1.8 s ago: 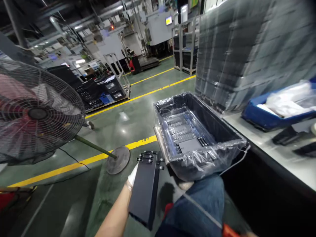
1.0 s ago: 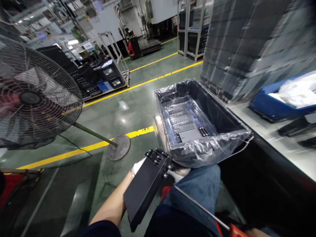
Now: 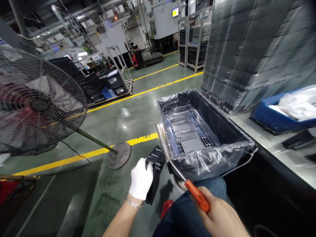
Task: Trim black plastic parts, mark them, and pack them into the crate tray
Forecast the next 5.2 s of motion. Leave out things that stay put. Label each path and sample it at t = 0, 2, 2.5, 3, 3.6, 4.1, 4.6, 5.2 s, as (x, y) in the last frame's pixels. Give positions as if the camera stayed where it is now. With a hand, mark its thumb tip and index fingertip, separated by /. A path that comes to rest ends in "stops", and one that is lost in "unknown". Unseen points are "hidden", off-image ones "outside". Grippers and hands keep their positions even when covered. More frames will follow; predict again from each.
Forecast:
stack of black plastic parts: (155, 172) hidden hidden outside outside outside outside outside
orange air blow gun: (194, 191) (222, 144) stops

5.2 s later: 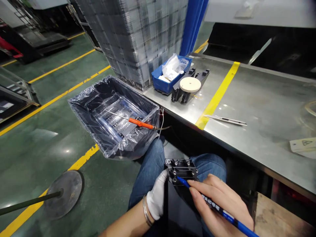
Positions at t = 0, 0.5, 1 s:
blue marker pen: (217, 208) (213, 214) (229, 215)
right hand: (191, 187)/(186, 185) (192, 196)/(186, 193) (204, 192)/(199, 187)

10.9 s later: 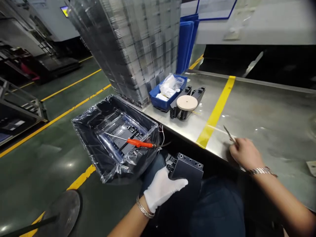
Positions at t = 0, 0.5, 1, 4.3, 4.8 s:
stack of black plastic parts: (184, 191) (182, 180) (181, 184) outside hidden
slim metal utility knife: (233, 140) (240, 204) (218, 202) (235, 190) (225, 216)
left hand: (187, 180)/(187, 168) (175, 160)/(185, 165) (171, 163)/(189, 170) (206, 203)/(228, 234) unknown
right hand: (227, 139)/(229, 144) (236, 197)/(225, 196) (217, 202)/(212, 193) (216, 193)/(216, 189) (220, 220)/(213, 216)

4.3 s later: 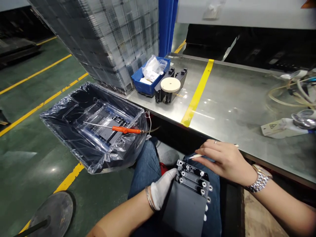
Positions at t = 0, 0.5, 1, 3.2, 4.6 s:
stack of black plastic parts: (188, 201) hidden hidden (167, 176) (170, 191)
slim metal utility knife: (210, 153) (203, 173) (203, 185) (181, 181) (198, 160)
right hand: (196, 158)/(196, 156) (199, 177)/(194, 176) (204, 190)/(198, 185) (186, 189)/(176, 179) (201, 169)/(194, 159)

